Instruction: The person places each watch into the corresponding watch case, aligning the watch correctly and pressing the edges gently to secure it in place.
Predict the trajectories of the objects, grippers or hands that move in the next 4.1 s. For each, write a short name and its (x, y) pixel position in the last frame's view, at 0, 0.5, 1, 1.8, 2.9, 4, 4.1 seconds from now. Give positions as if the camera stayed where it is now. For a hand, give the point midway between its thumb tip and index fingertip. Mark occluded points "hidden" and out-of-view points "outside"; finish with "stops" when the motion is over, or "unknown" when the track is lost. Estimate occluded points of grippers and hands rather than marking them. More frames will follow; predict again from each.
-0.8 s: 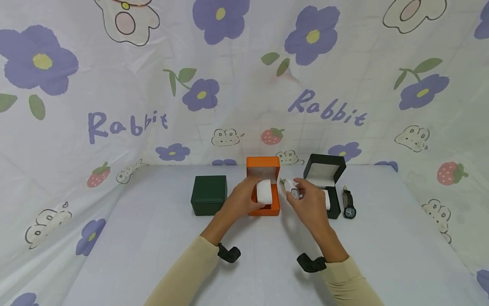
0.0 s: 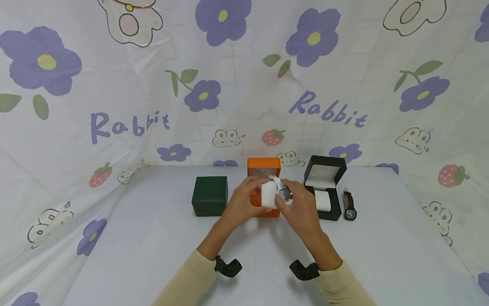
white wristwatch: (283, 193) (278, 194) (274, 196) (274, 192) (273, 192) (272, 196) (272, 196)

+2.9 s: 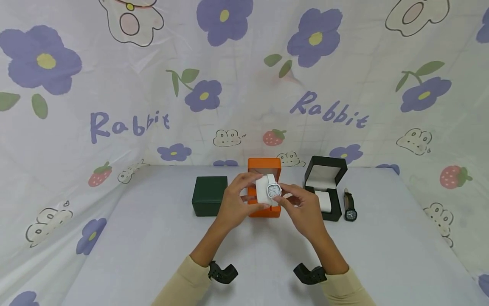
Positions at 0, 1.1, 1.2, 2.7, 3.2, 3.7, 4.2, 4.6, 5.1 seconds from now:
right hand: (277, 187) (273, 191) (274, 191) (273, 194) (272, 194) (271, 193) (270, 194) (269, 191) (269, 190)

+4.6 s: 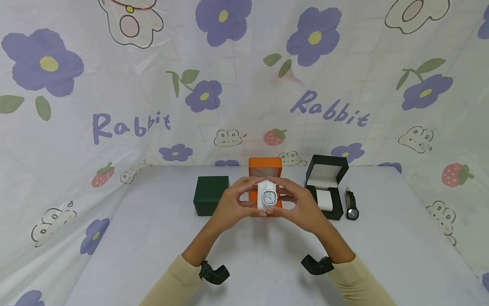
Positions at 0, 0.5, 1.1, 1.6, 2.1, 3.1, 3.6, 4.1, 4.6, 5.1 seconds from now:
white wristwatch: (269, 197) (269, 196) (269, 195) (269, 194) (268, 191) (269, 186) (268, 185) (266, 189) stops

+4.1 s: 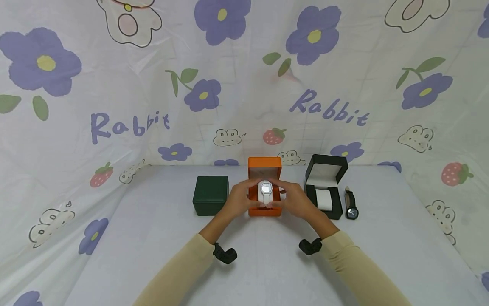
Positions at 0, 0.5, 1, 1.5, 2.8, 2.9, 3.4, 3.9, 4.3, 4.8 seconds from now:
left hand: (265, 187) (265, 190) (265, 191) (264, 191) (258, 190) (258, 189) (256, 190) (258, 192) stops
right hand: (269, 188) (268, 191) (267, 192) (268, 192) (277, 179) (278, 174) (278, 154) (275, 157) (272, 160) (272, 165)

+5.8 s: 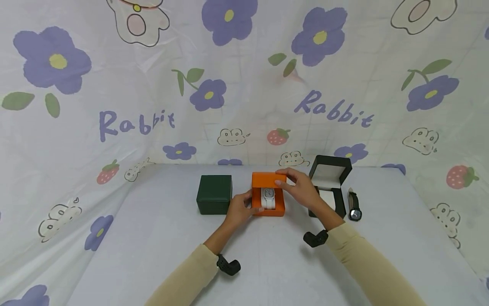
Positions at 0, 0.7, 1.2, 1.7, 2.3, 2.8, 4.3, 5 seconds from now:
left hand: (262, 194) (262, 194) (261, 194) (261, 194) (261, 197) (267, 187) (317, 190) (322, 193)
right hand: (276, 175) (277, 181) (277, 188) (277, 192) (277, 195) (289, 191) (357, 194) (352, 206)

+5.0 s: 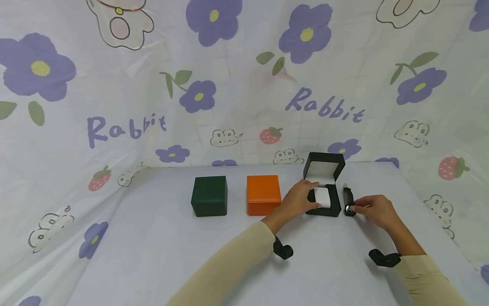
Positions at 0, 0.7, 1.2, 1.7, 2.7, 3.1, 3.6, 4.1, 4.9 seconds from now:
white watch cushion: (322, 197) (323, 197) (323, 198) (323, 196) (323, 191) (314, 187) (291, 187) (281, 194) (274, 196)
black wristwatch: (349, 207) (349, 208) (348, 207) (350, 204) (348, 191) (341, 188) (323, 187) (299, 189) (284, 193)
left hand: (317, 190) (317, 193) (316, 196) (317, 193) (320, 188) (310, 184) (290, 183) (280, 188) (274, 189)
right hand: (346, 202) (344, 204) (344, 203) (346, 198) (344, 188) (337, 185) (322, 182) (300, 181) (285, 187)

